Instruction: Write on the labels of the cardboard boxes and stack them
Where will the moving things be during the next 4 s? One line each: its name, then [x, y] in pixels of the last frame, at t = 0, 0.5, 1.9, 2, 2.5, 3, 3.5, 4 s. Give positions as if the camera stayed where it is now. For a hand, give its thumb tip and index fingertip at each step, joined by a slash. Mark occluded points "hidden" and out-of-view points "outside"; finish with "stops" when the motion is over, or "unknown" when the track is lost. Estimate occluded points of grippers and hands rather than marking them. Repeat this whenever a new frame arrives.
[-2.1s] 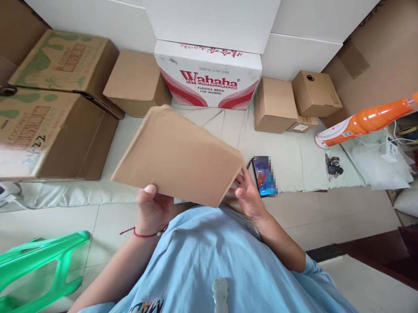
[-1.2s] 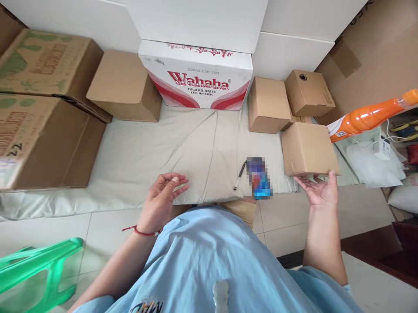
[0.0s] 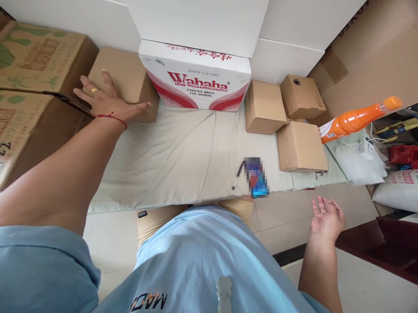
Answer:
brown cardboard box with black corner mark: [123, 83] [145, 142] [171, 166] [175, 166] [187, 167] [189, 177] [185, 173] [164, 171]
left hand: [161, 113]/[102, 74] [168, 179]/[105, 144] [153, 253]/[164, 219] [160, 249]/[172, 217] [141, 154]/[148, 144] [178, 207]/[153, 164] [164, 189]/[160, 158] [146, 160]/[151, 161]
right hand: [326, 200]/[331, 202] [295, 186]/[298, 186] [215, 178]/[220, 171] [219, 176]/[226, 168] [219, 185]/[232, 174] [249, 183]/[244, 182] [249, 178]/[243, 173] [227, 175]/[232, 167]

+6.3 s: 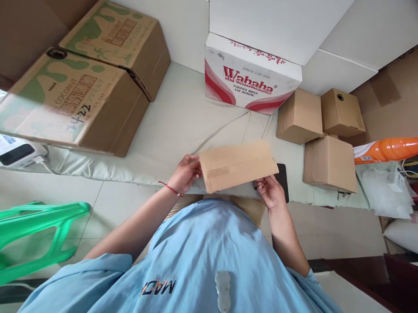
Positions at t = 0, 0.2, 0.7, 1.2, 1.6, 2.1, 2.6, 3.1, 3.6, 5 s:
brown cardboard box with black corner mark: [238, 166] [238, 167] [225, 163] [221, 169] [222, 169] [220, 170] [221, 168] [220, 167] [217, 164] [214, 164]
marker pen: hidden hidden hidden hidden hidden [212, 135] [216, 143] [213, 145] [218, 142] [212, 143]
left hand: [206, 162]/[202, 156] [208, 164]/[207, 162] [198, 165]/[183, 180] [189, 182]/[196, 179] [201, 176]/[207, 162] [195, 179]/[204, 170] stops
right hand: [262, 174]/[264, 176] [261, 175]/[262, 176] [262, 173]/[261, 180] [266, 179]/[261, 178] [268, 164]/[267, 164] [199, 137]/[202, 138] [202, 143]/[202, 147] [201, 144]/[200, 148] [209, 141]/[207, 144] [200, 140]/[200, 144]

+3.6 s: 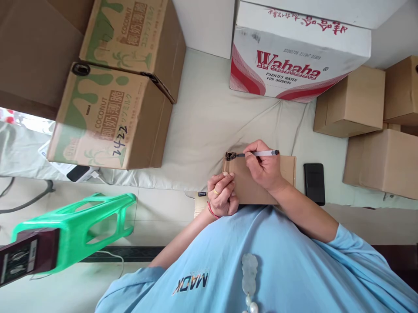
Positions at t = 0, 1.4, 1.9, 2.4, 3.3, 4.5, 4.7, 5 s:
brown cardboard box with black corner mark: [259, 181] [258, 183] [258, 183] [264, 183] [292, 179] [289, 182] stops
black smartphone: [314, 183] [314, 183] [314, 183] [314, 183] [310, 177] [254, 169] [255, 169] [250, 173]
left hand: [231, 192]/[238, 184] [231, 191]/[239, 185] [231, 192]/[238, 184] [230, 190]/[239, 184] [250, 193]/[256, 188] [251, 194]/[256, 188] [250, 194]/[255, 188] [250, 193]/[255, 184]
right hand: [247, 153]/[245, 157] [238, 155]/[237, 156] [238, 158]/[238, 160] unknown

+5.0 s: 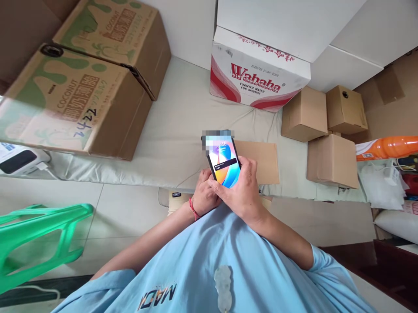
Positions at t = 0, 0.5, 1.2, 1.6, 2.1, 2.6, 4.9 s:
brown cardboard box with black corner mark: [251, 161] [251, 161] [245, 164] [246, 163] [241, 160] [304, 167] [308, 164]
black smartphone: [222, 160] [221, 162] [176, 168] stops
left hand: [225, 187]/[230, 178] [195, 177]/[214, 167] [170, 158]/[171, 164] [169, 165]/[163, 164] [210, 176]/[210, 177] [218, 176]/[216, 182] unknown
right hand: [211, 179]/[234, 157] [207, 184]/[233, 158] [256, 188]/[263, 147] [269, 187]/[266, 144] [260, 183]/[252, 147] [299, 190]/[329, 172] [274, 178]/[274, 174]

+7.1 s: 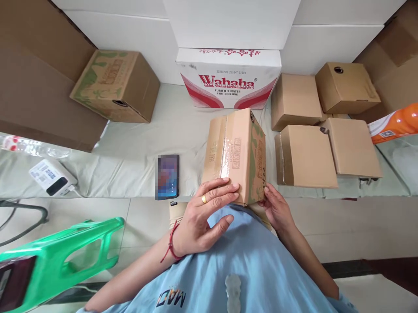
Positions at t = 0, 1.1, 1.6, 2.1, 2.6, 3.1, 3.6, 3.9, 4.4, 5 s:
green-printed coconut carton marked 2422: [234, 156] [220, 153] [225, 159] [230, 154] [200, 154] [199, 153] [240, 153] [230, 154] [225, 178] [228, 172]
left hand: [231, 217]/[242, 196] [189, 179]/[191, 172] [193, 181]/[198, 178] [193, 180]/[194, 179] [205, 180]/[214, 185] [207, 182]/[210, 189] [211, 177]/[214, 175] [202, 178]/[201, 164] [199, 167]/[199, 161] [196, 165]/[194, 159]
right hand: [265, 187]/[262, 183] [245, 218]/[242, 190] [237, 208]/[234, 185] [262, 187]/[263, 154] [215, 203]/[200, 184] [229, 197]/[218, 182] [265, 175]/[254, 167] [257, 190]/[250, 171] [250, 199]/[244, 182] [250, 191]/[243, 192]

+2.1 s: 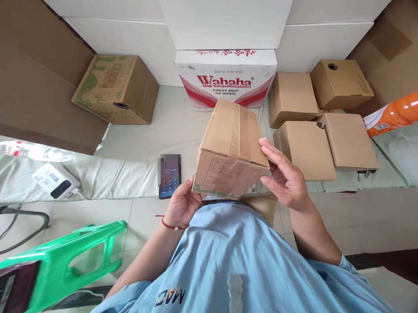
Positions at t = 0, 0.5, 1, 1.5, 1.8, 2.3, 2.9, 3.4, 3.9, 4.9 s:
green-printed coconut carton marked 2422: [230, 150] [201, 152] [200, 151] [240, 150] [230, 151] [226, 174] [228, 168] [225, 165] [220, 158] [223, 154]
marker pen: [256, 172] [256, 172] [256, 172] hidden hidden hidden hidden hidden hidden [294, 189]
left hand: [195, 177]/[195, 177] [206, 177]/[215, 183] [208, 179]/[211, 187] [213, 174]/[215, 173] [204, 175]/[202, 162] [200, 164]/[200, 159] [197, 162]/[195, 157] [194, 159]/[188, 147] [210, 183]/[211, 157] [229, 167]/[234, 163]
right hand: [262, 179]/[262, 147] [217, 197]/[203, 178] [230, 192]/[219, 177] [265, 169]/[254, 163] [258, 184]/[250, 166] [251, 193]/[244, 178] [250, 186]/[244, 188] [238, 197]/[233, 194] [256, 180]/[255, 175] [283, 190]/[285, 179]

